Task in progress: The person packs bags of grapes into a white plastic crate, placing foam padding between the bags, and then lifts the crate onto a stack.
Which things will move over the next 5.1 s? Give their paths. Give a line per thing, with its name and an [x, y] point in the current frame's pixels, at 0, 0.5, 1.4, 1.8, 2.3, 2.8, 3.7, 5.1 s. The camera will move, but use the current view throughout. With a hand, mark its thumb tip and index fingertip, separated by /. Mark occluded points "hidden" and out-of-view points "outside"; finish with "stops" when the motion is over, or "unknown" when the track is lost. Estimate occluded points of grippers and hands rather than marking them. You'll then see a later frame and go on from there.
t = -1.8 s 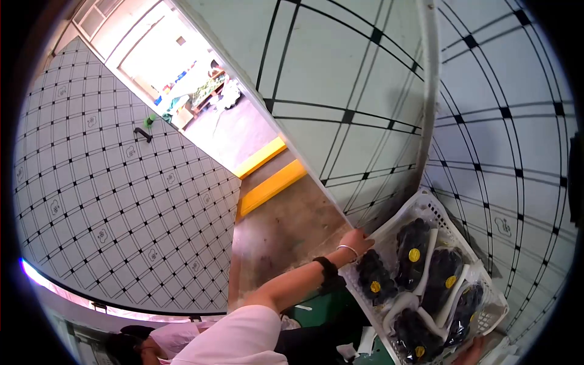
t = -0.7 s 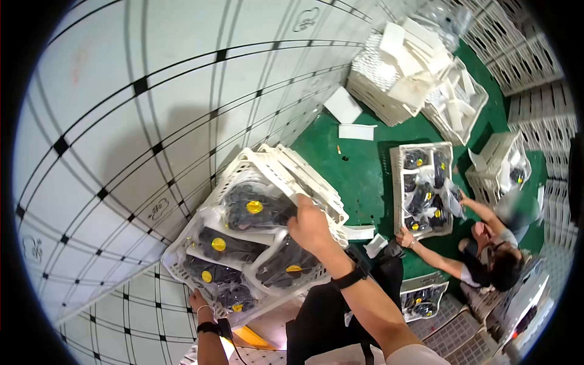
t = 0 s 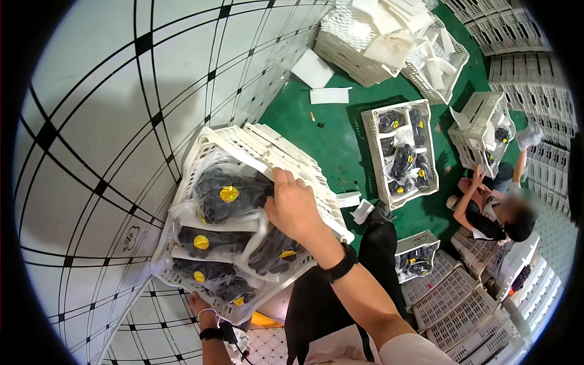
white plastic crate of bagged grapes: [233, 228] [239, 238] [243, 234] [245, 235] [248, 227] [247, 224] [244, 221] [476, 250]
left hand: [191, 290]/[194, 288] [199, 298]/[202, 298] [198, 294]/[201, 293] [193, 288]/[201, 287] [177, 280]/[190, 277] [181, 280]/[190, 273] [179, 267]/[187, 264] [407, 239]/[401, 235]
right hand: [274, 200]/[278, 178] [270, 204]/[272, 181] [265, 197]/[271, 167] [260, 197]/[268, 166] [303, 165]/[308, 155] [255, 143]/[263, 149] [258, 143]/[265, 151] [476, 282]/[467, 282]

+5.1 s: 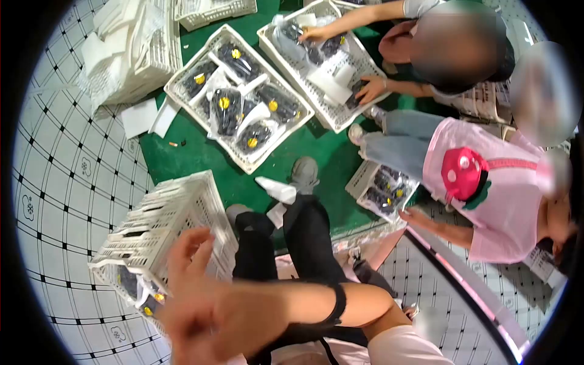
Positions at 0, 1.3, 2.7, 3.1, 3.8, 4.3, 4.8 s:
bag of dark grapes with yellow sticker: [225, 109] [227, 105] [246, 94] [243, 99] [234, 88] [210, 91] [324, 95]
white foam pad: hidden [322, 91] [322, 91] [321, 94] [335, 93] [329, 87] hidden
left hand: [205, 242]/[204, 236] [235, 115]/[211, 100] [250, 100]/[234, 82] [247, 102]/[228, 85] [238, 92]/[221, 78] [209, 92]/[199, 81] [248, 110]/[245, 90]
right hand: [181, 358]/[192, 345] [308, 68]/[313, 65] [332, 59]/[344, 51] [322, 92]/[329, 78] [336, 87]/[336, 79] [329, 93]/[336, 71] [342, 89]/[334, 87]

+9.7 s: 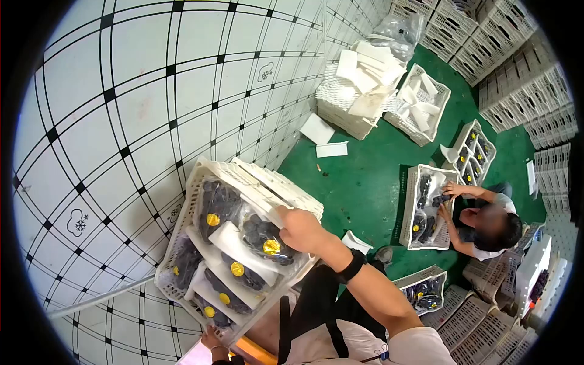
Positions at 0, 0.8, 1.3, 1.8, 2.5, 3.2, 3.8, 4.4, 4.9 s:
white foam pad: hidden hidden hidden hidden hidden [425, 205] [425, 205] [430, 201] [411, 236]
left hand: [205, 325]/[209, 325] [206, 321]/[209, 321] [178, 302]/[171, 303] [162, 290]/[163, 291] [163, 238]/[153, 230] [459, 237]/[462, 229] [446, 135]/[446, 135] [430, 191]/[435, 192] [426, 190]/[431, 191]
right hand: [285, 229]/[284, 216] [288, 213]/[285, 200] [302, 224]/[300, 208] [302, 224]/[297, 207] [297, 230]/[298, 219] [424, 270]/[421, 269] [434, 240]/[432, 241] [425, 204]/[433, 208] [428, 233]/[435, 234]

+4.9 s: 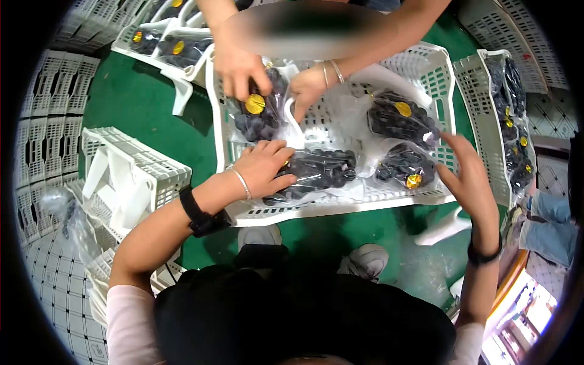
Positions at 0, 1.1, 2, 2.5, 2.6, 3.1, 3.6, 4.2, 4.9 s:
bag of dark grapes with yellow sticker: [401, 119] [401, 119] [401, 119] [401, 119] [401, 119] [393, 114] [403, 90] [317, 88] [322, 105]
bag of dark grapes with yellow sticker: [259, 108] [250, 88] [236, 85] stops
white foam pad: [292, 123] [293, 102] [297, 110] [292, 84] [304, 87] [288, 100] [284, 98] [279, 108] [269, 111]
left hand: [292, 180]/[292, 150] [267, 122]/[268, 110] [290, 103]/[288, 102] [282, 82]/[299, 64] [293, 91]/[312, 75] [289, 114]/[295, 83] [288, 116]/[294, 85] [285, 111]/[287, 84] [336, 83]/[324, 55]
right hand: [443, 168]/[447, 134] [304, 105]/[309, 104] [340, 118]/[340, 94] [276, 118]/[284, 94] [269, 124]/[273, 101] [404, 136]/[400, 94] [413, 106]/[410, 71] [311, 117]/[350, 76] [316, 129]/[347, 80]

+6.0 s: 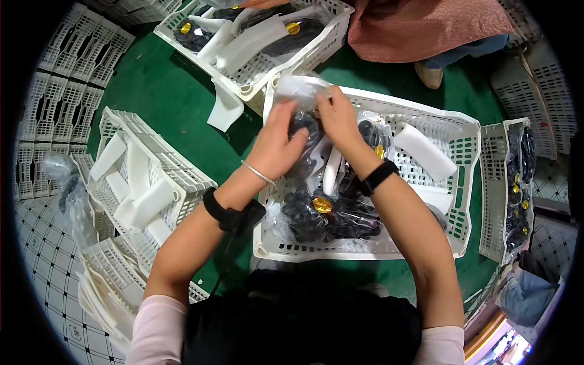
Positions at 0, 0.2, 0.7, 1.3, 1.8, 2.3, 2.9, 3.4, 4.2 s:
bag of dark grapes with yellow sticker: [438, 217] [438, 217] [438, 217] [438, 217] [438, 217] [438, 217] [449, 189] [444, 166] [443, 167]
bag of dark grapes with yellow sticker: [370, 141] [370, 141] [370, 141] [351, 156] [362, 165] stops
bag of dark grapes with yellow sticker: [304, 132] [305, 147] [312, 151] [300, 156] [302, 142] stops
white foam pad: [424, 151] [424, 151] [424, 151] [424, 151] [414, 149] [481, 250] stops
white foam pad: [431, 196] [431, 196] [431, 196] [431, 196] [431, 196] [431, 196] [431, 196] [431, 196] [403, 162]
left hand: [306, 133]/[296, 101] [313, 125]/[304, 108] [329, 149]/[331, 111] [326, 125]/[304, 105] [358, 176]/[371, 155] [352, 173]/[373, 155] [348, 173]/[371, 155] [367, 188]/[378, 162] [360, 184]/[374, 159]
right hand: [317, 97]/[323, 97] [331, 99]/[326, 103] [318, 116]/[309, 112] [341, 152]/[369, 131] [430, 161]/[441, 140] [449, 242]/[471, 207] [458, 184]/[456, 159] [443, 178]/[448, 166] [403, 125]/[402, 130]

